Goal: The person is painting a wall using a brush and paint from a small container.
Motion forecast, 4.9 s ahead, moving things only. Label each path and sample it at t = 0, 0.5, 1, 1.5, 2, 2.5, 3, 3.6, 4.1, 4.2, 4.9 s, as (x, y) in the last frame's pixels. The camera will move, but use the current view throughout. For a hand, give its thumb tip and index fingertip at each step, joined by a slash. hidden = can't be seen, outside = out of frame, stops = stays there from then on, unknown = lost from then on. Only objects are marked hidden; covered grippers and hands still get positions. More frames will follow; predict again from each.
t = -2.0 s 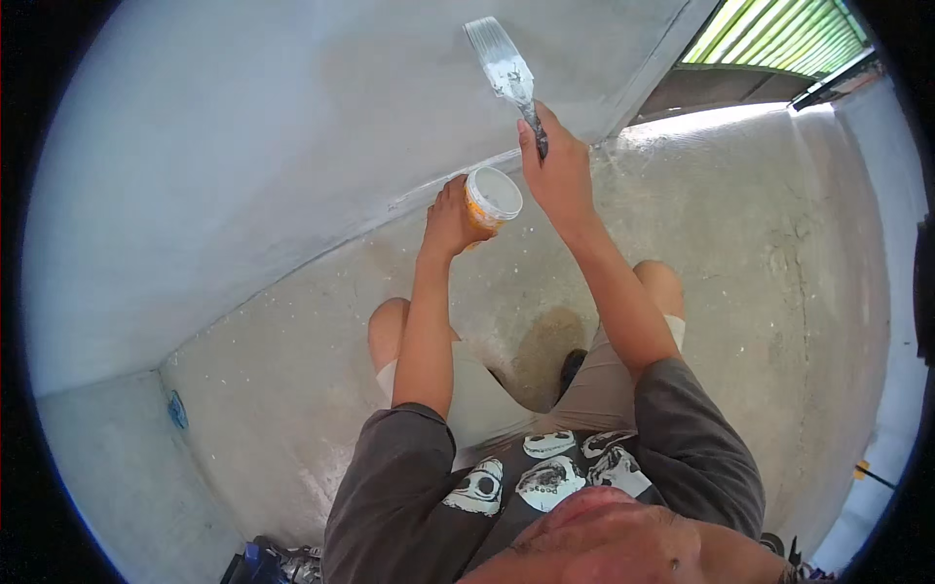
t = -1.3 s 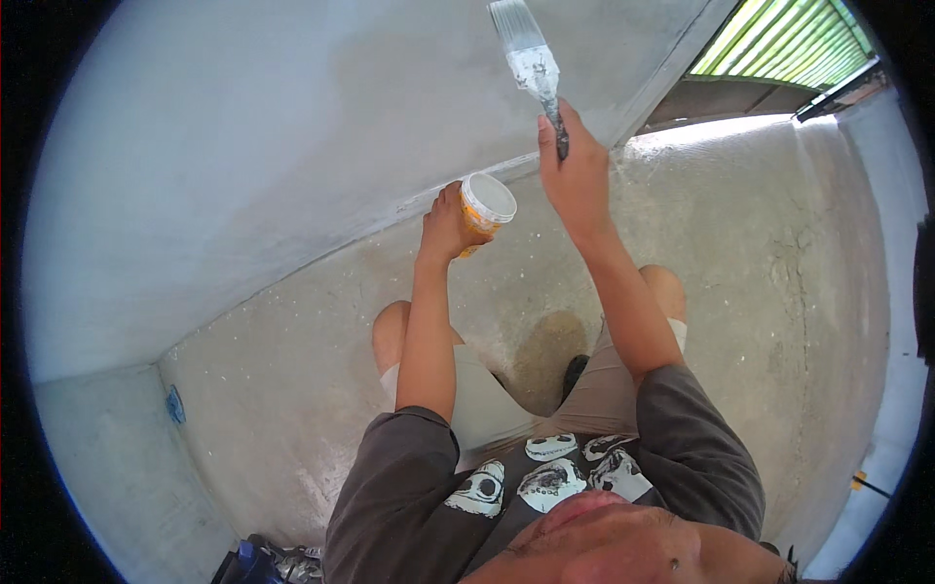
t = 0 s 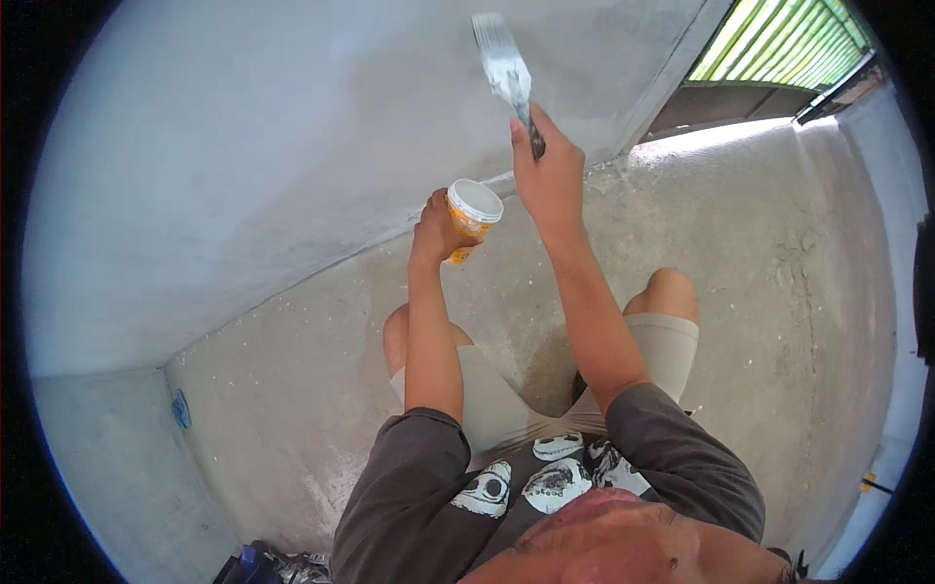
paint brush: (508, 77) (512, 172) (498, 102) (496, 92) (563, 186) (547, 195) (582, 195) (561, 120) (524, 201) (512, 177) (515, 202)
small white and orange paint container: (470, 215) (475, 214) (472, 216) (476, 216) (508, 196) (526, 189) (516, 185) (474, 178) (433, 170) (427, 172) (432, 164)
left hand: (478, 242)/(447, 189) (483, 241)/(454, 189) (481, 243)/(452, 193) (482, 244)/(454, 194) (511, 232)/(486, 174) (525, 219)/(509, 165) (516, 214)/(500, 162) (493, 210)/(452, 163) (466, 196)/(402, 166) (462, 196)/(398, 167) (467, 186)/(398, 161)
right hand: (517, 135)/(526, 121) (517, 190)/(525, 190) (511, 149)/(521, 136) (508, 134)/(513, 128) (592, 205)/(595, 198) (570, 209)/(576, 198) (618, 208)/(623, 197) (571, 162)/(580, 151) (527, 216)/(534, 219) (517, 198)/(526, 199) (516, 217)/(524, 218)

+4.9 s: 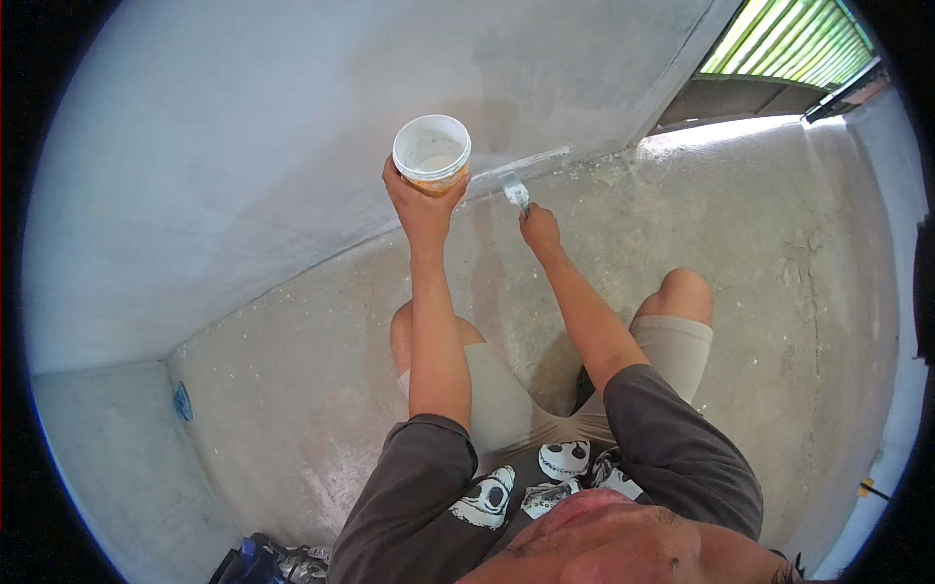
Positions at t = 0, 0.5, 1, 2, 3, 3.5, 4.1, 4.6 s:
paint brush: (517, 194) (504, 144) (503, 141) (525, 172) (532, 186) (560, 84) (546, 188) (556, 114)
small white and orange paint container: (431, 155) (427, 156) (434, 154) (448, 150) (455, 152) (455, 152) (453, 154) (448, 156)
left hand: (467, 178)/(396, 152) (464, 179)/(393, 154) (470, 176)/(398, 151) (484, 178)/(415, 146) stops
right hand: (518, 209)/(527, 211) (508, 174)/(516, 167) (509, 177)/(517, 167) (526, 189)/(535, 191) (535, 202)/(542, 203) (559, 127)/(569, 117) (547, 206)/(555, 204) (564, 151)/(574, 139)

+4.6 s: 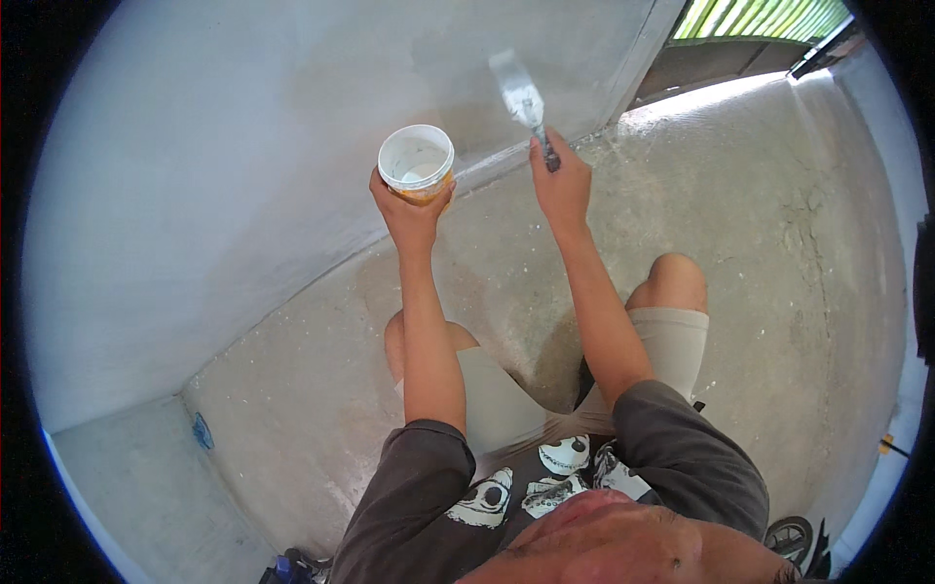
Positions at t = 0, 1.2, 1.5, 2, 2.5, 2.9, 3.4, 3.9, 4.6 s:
paint brush: (524, 105) (522, 167) (521, 146) (511, 176) (545, 163) (442, 224) (476, 194) (585, 119) (539, 167)
right hand: (536, 144)/(547, 129) (525, 185)/(533, 184) (527, 171)/(534, 163) (511, 196)/(510, 194) (539, 188)/(533, 191) (463, 223)/(462, 221) (493, 203)/(492, 202) (578, 147)/(580, 146) (544, 183)/(551, 181)

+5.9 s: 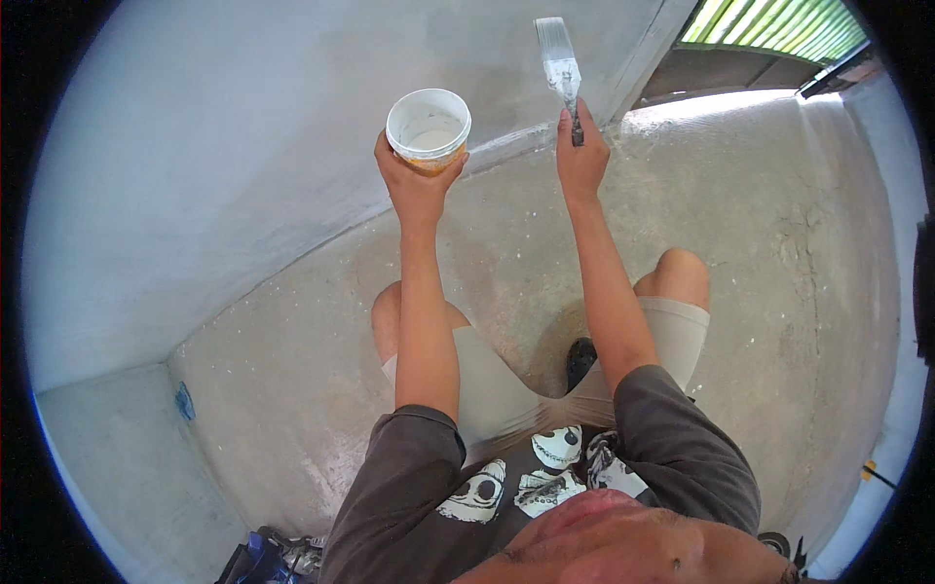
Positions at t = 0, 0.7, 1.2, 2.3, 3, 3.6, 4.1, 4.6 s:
paint brush: (562, 77) (561, 87) (532, 137) (539, 145) (548, 100) (532, 142) (530, 145) (561, 84)
small white and orange paint container: hidden (425, 132) (424, 137) (434, 136) (434, 135) (444, 135) (437, 134) (436, 134)
right hand: (564, 115)/(571, 100) (556, 126)/(566, 111) (536, 157)/(544, 153) (545, 157)/(553, 160) (553, 125)/(562, 117) (537, 166)/(545, 161) (533, 162)/(541, 161) (561, 116)/(573, 106)

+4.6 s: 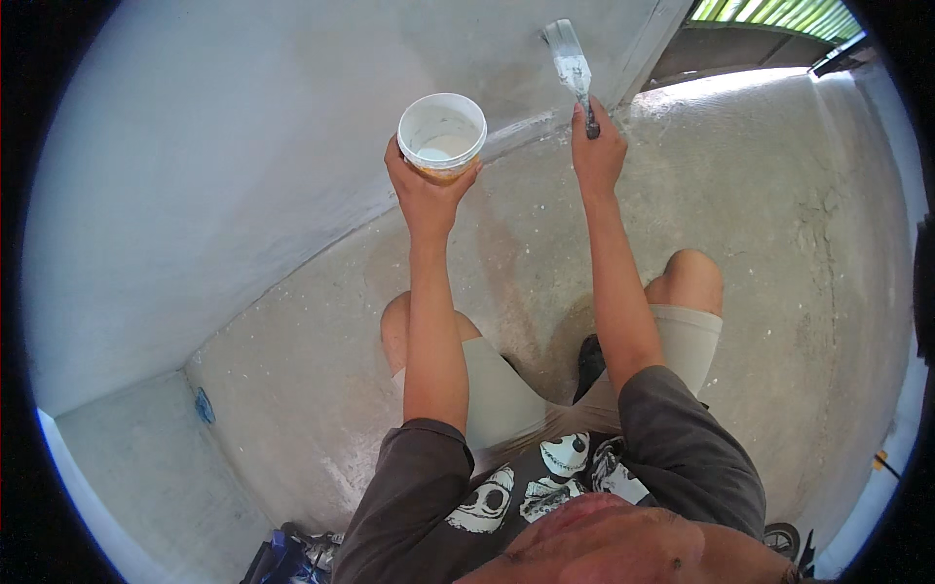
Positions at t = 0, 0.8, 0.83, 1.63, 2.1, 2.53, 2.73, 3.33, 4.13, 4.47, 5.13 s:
paint brush: (574, 74) (566, 81) (570, 82) (564, 59) (502, 158) (530, 157) (558, 155) (612, 99) (584, 103) (563, 100) (580, 97)
small white and orange paint container: (442, 136) (439, 137) (437, 137) (447, 141) (476, 150) (477, 153) (476, 153) (451, 145) (457, 139) (448, 140) (428, 142)
right hand: (577, 110)/(588, 98) (563, 124)/(574, 110) (565, 123)/(577, 108) (590, 101)/(600, 89) (546, 159)/(551, 148) (569, 161)/(571, 148) (603, 161)/(601, 140) (614, 121)/(601, 125) (587, 131)/(576, 127) (578, 129)/(567, 127) (587, 126)/(579, 126)

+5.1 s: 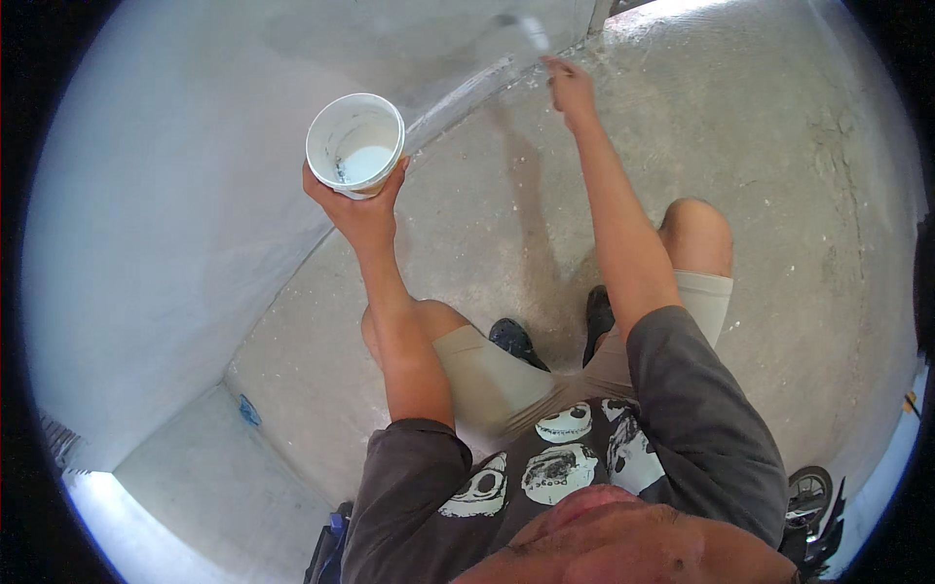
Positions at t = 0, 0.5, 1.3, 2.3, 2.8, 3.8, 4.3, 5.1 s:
paint brush: (536, 36) (458, 126) (447, 82) (460, 94) (459, 33) (614, 11) (564, 22) outside
small white and orange paint container: (355, 145) (361, 147) (355, 148) (344, 150) (346, 155) (355, 151) (362, 131) (393, 110)
left hand: (413, 159)/(317, 149) (414, 163)/(322, 151) (416, 162)/(314, 155) (406, 159)/(303, 162) (405, 164)/(305, 166) (418, 163)/(310, 160) (422, 159)/(304, 143) (447, 156)/(345, 101)
right hand: (551, 67)/(543, 68) (490, 125)/(489, 122) (472, 113)/(480, 99) (484, 128)/(493, 115) (476, 76)/(484, 58) (625, 33)/(623, 37) (570, 51)/(568, 60) (617, 31)/(623, 31)

